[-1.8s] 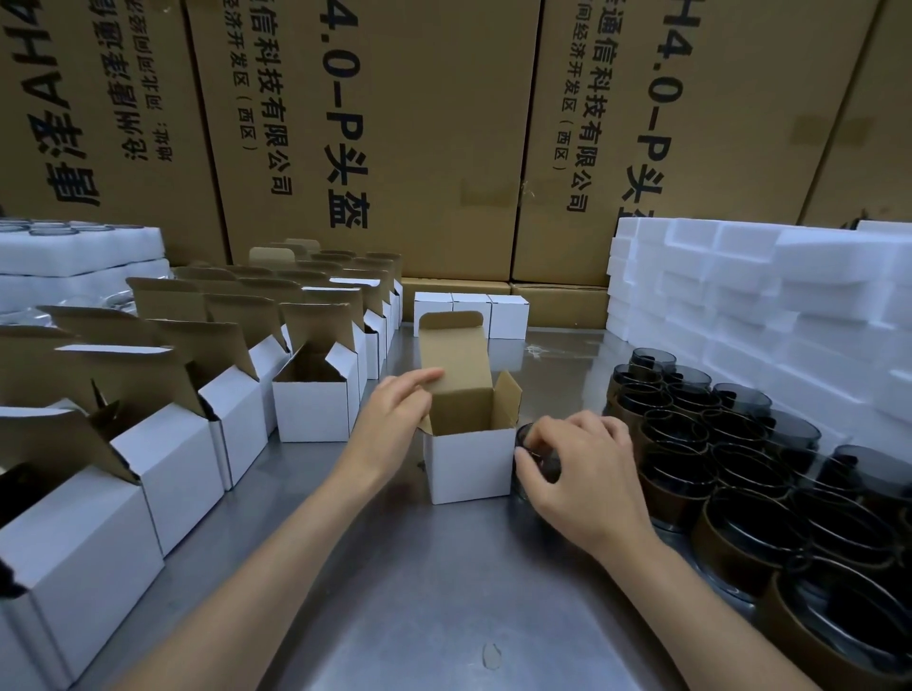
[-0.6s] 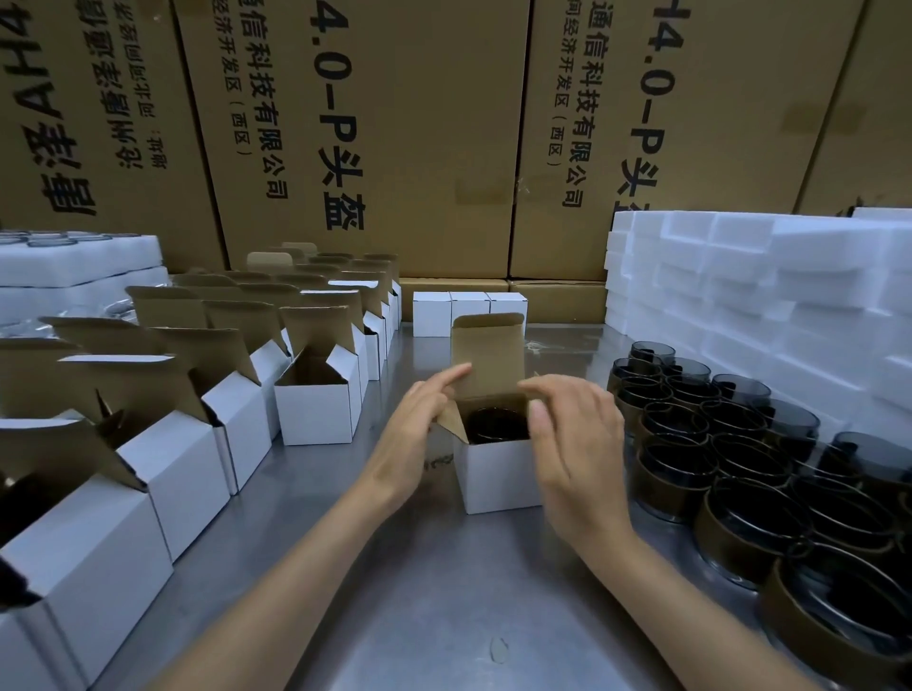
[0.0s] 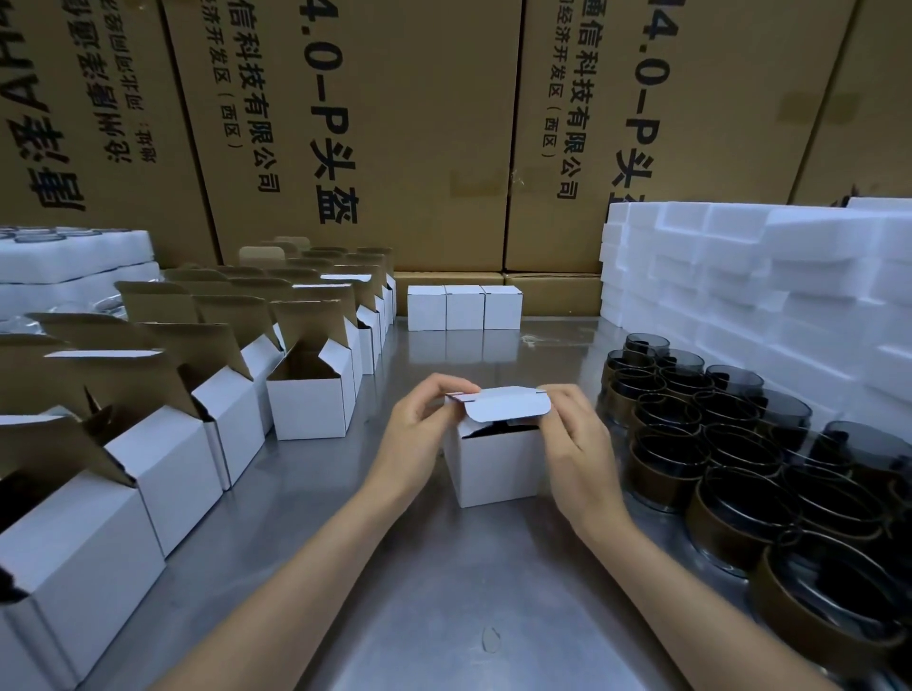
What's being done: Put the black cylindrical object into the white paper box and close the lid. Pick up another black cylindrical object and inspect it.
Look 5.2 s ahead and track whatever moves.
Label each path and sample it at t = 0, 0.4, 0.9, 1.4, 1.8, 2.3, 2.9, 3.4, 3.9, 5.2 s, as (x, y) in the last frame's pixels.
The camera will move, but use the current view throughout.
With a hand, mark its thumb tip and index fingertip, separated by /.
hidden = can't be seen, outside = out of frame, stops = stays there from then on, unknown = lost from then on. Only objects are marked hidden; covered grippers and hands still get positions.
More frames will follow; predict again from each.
white paper box: (497, 452) (492, 449) (488, 449) (489, 425) (521, 312) (553, 307) (538, 305) stops
dark glass cup with brown sleeve: (646, 349) (646, 349) (646, 349) (646, 349) (646, 349) hidden hidden hidden hidden (453, 417)
left hand: (460, 402)/(478, 396) (480, 405)/(483, 401) (476, 401)/(480, 404) (464, 366)/(470, 352) (478, 359)/(469, 342) (445, 332)/(425, 315) (436, 328)/(419, 317) (438, 331)/(426, 316) (464, 379)/(466, 372) (469, 446)/(450, 393)
right hand: (541, 398)/(514, 409) (523, 404)/(513, 395) (515, 413)/(508, 409) (463, 449)/(499, 388) (511, 314)/(551, 300) (540, 307)/(574, 295) (522, 314)/(560, 296) (553, 311)/(570, 297) (614, 330)/(627, 333) (447, 438)/(477, 382)

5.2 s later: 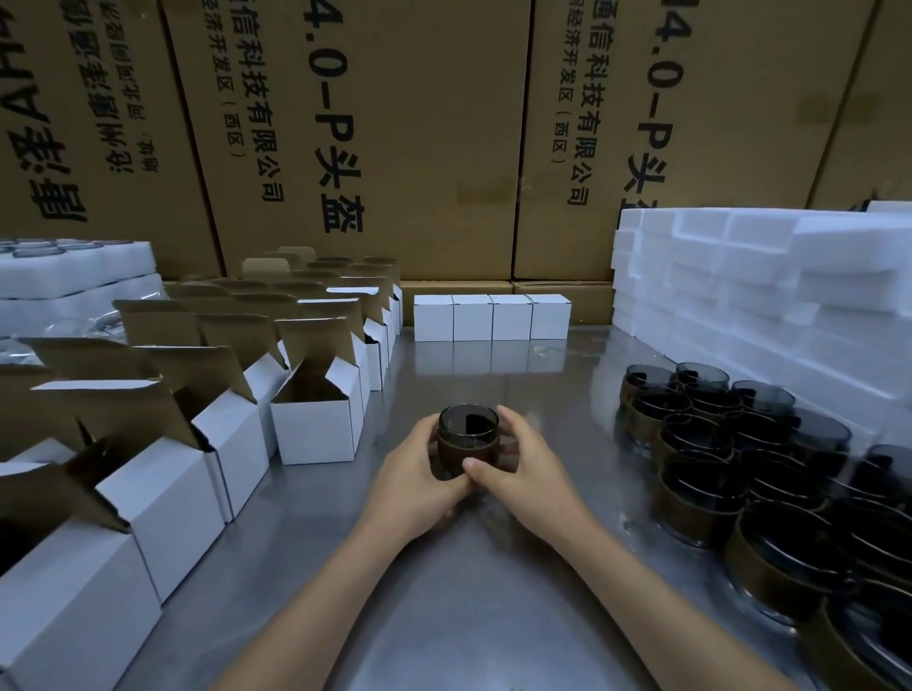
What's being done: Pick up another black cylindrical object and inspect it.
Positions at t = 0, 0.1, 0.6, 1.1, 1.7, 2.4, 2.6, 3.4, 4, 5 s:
dark glass cup with brown sleeve: (467, 440) (468, 443) (476, 432) (486, 427) (476, 435) (472, 419) (475, 422) (474, 427) (469, 429) (478, 445)
left hand: (485, 473)/(464, 415) (488, 477)/(468, 416) (470, 474)/(472, 406) (474, 468)/(474, 394) (490, 427)/(460, 436) (481, 440)/(449, 378) (470, 454)/(461, 378) (474, 463)/(452, 401) (479, 462)/(447, 400) (444, 472)/(465, 415)
right hand: (461, 462)/(491, 401) (458, 464)/(479, 413) (456, 471)/(482, 409) (463, 464)/(490, 407) (493, 403)/(473, 428) (481, 421)/(492, 385) (466, 448)/(491, 380) (460, 462)/(484, 388) (462, 457)/(488, 401) (463, 471)/(497, 415)

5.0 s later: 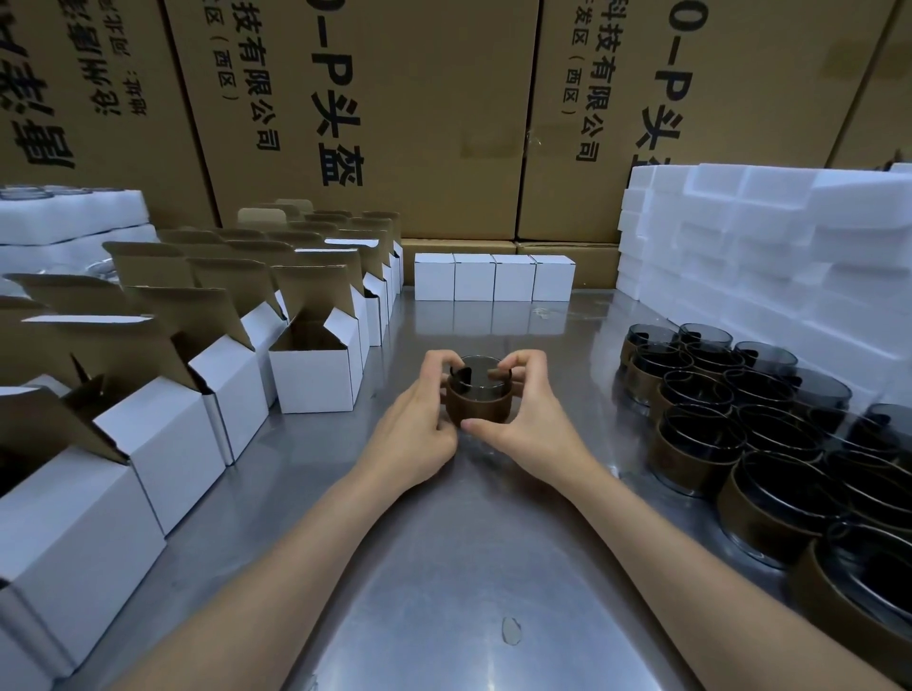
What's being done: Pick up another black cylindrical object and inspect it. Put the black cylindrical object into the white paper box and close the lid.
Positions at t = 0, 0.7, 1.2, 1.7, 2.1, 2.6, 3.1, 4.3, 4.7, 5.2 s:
dark glass cup with brown sleeve: (477, 393) (471, 412) (466, 419) (465, 426) (465, 452) (465, 452) (465, 452) (465, 452) (468, 463) (463, 427)
white paper box: (316, 368) (301, 358) (343, 339) (399, 351) (415, 366) (445, 375) (479, 385) (488, 395) (496, 392) (493, 380)
left hand: (443, 423)/(465, 367) (395, 376)/(345, 325) (412, 361)/(407, 334) (412, 366)/(390, 321) (394, 335)/(381, 332) (404, 322)/(397, 320) (440, 344)/(446, 370) (443, 353)/(460, 344) (449, 358)/(455, 328) (425, 336)/(424, 310)
right hand: (461, 422)/(497, 368) (484, 362)/(488, 357) (496, 354)/(475, 379) (496, 354)/(470, 392) (503, 360)/(469, 406) (470, 369)/(494, 335) (497, 353)/(508, 349) (534, 348)/(526, 326) (429, 377)/(451, 395) (475, 409)/(473, 408)

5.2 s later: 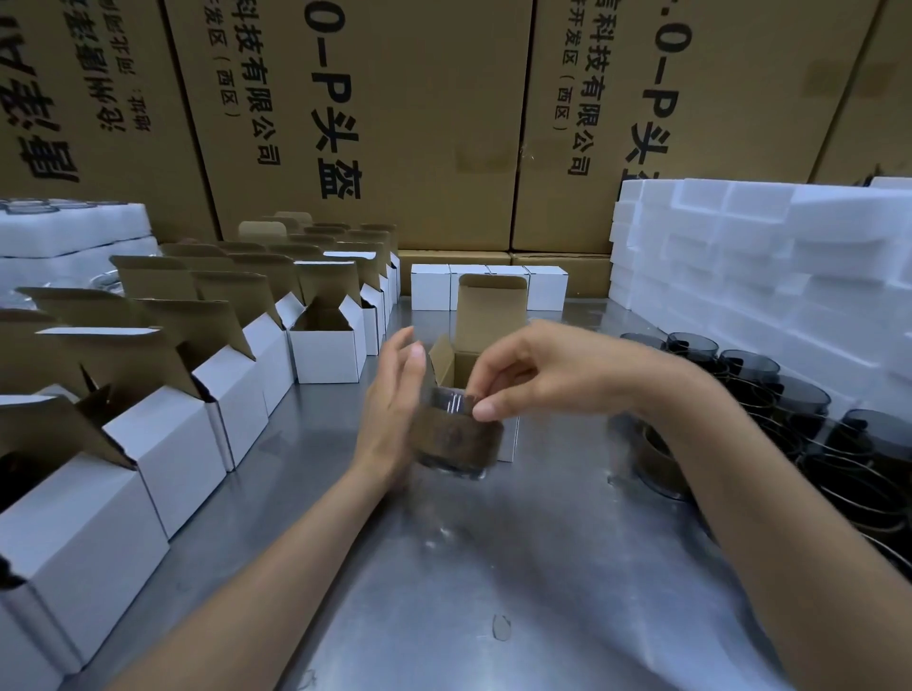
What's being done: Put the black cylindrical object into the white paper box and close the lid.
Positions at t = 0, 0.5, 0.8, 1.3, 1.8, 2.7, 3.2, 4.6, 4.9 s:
dark glass cup with brown sleeve: (456, 433) (477, 346) (472, 373) (487, 383) hidden hidden hidden hidden hidden
white paper box: (484, 388) (480, 413) (479, 415) (485, 414) (487, 415) (486, 415) (485, 414) (513, 299) (597, 291)
left hand: (420, 346)/(420, 321) (492, 398)/(431, 328) (500, 411)/(437, 330) (435, 353)/(441, 345) (451, 372)/(474, 367) (470, 372)/(479, 359) (460, 365)/(482, 363) (420, 342)/(435, 342) (440, 340)/(434, 326)
right hand: (467, 415)/(465, 414) (498, 336)/(484, 333) (489, 373)/(475, 367) (529, 350)/(530, 329) (510, 379)/(492, 371) (497, 366)/(479, 364) (493, 386)/(477, 368) (499, 260)/(522, 276) (591, 272)/(612, 283)

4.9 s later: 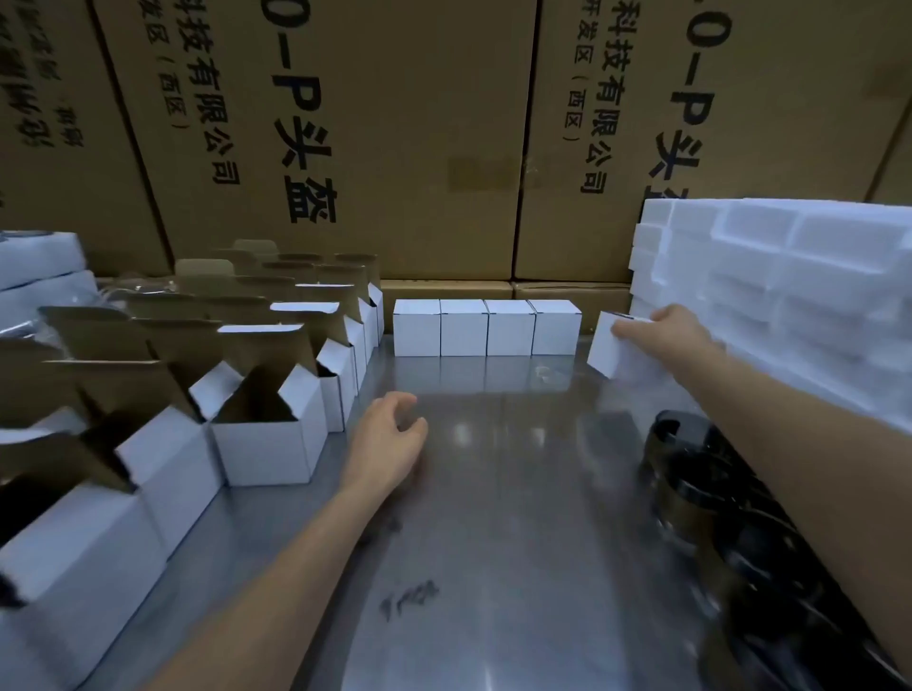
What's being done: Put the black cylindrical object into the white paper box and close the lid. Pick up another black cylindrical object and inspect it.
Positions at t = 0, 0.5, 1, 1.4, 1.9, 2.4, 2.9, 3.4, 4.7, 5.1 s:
white paper box: (623, 348) (611, 333) (599, 326) (598, 327) (602, 339) stops
dark glass cup with brown sleeve: hidden hidden hidden hidden hidden (643, 475) (563, 508) (444, 555) (446, 546) (443, 553)
left hand: (422, 415)/(416, 393) (415, 365)/(382, 333) (427, 367)/(408, 336) (427, 366)/(408, 336) (460, 442)/(465, 429) (457, 557)/(465, 549) (428, 542)/(404, 489) (463, 616)/(434, 516) (457, 605)/(439, 472) (431, 552)/(438, 562)
right hand: (615, 324)/(641, 335) (599, 321)/(629, 312) (608, 321)/(605, 308) (616, 330)/(613, 306) (656, 364)/(653, 374) (626, 437)/(628, 437) (478, 490)/(468, 459) (434, 578)/(473, 485) (419, 577)/(459, 499) (457, 534)/(455, 534)

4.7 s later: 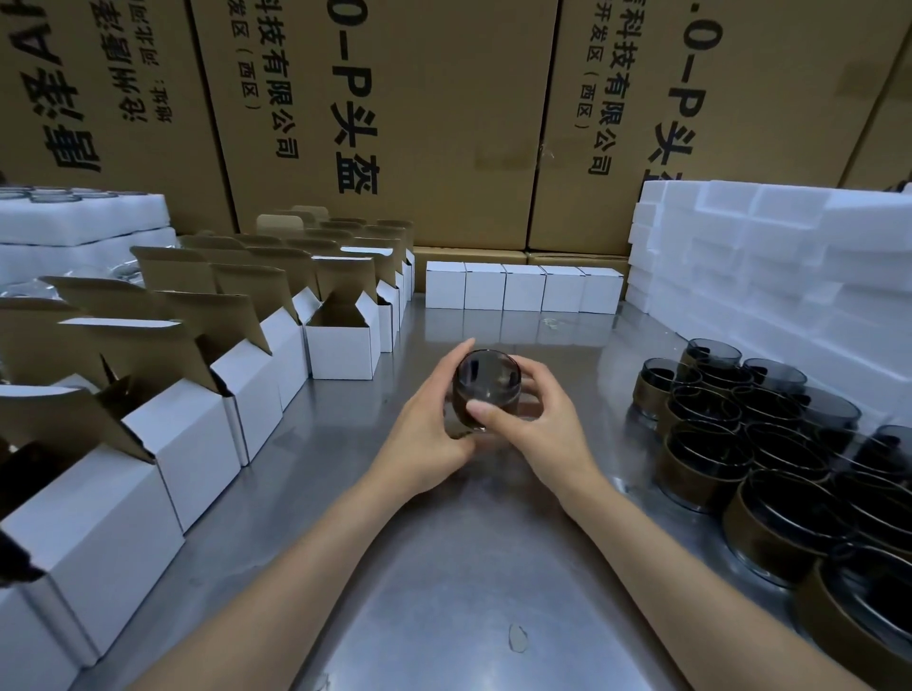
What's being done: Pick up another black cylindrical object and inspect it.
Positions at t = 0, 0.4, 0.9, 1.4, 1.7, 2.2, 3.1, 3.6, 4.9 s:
dark glass cup with brown sleeve: (486, 386) (485, 384) (472, 375) (473, 384) (481, 391) (483, 395) (476, 385) (473, 385) (488, 423)
left hand: (490, 433)/(480, 343) (481, 371)/(478, 403) (490, 412)/(469, 354) (478, 421)/(467, 341) (479, 427)/(468, 360) (484, 428)/(466, 362) (485, 426)/(459, 360) (483, 425)/(459, 362) (420, 400)/(415, 348)
right hand: (468, 405)/(494, 359) (496, 368)/(490, 386) (481, 404)/(486, 376) (479, 425)/(493, 362) (475, 427)/(490, 357) (477, 432)/(495, 368) (479, 419)/(496, 356) (480, 419)/(491, 348) (481, 382)/(485, 377)

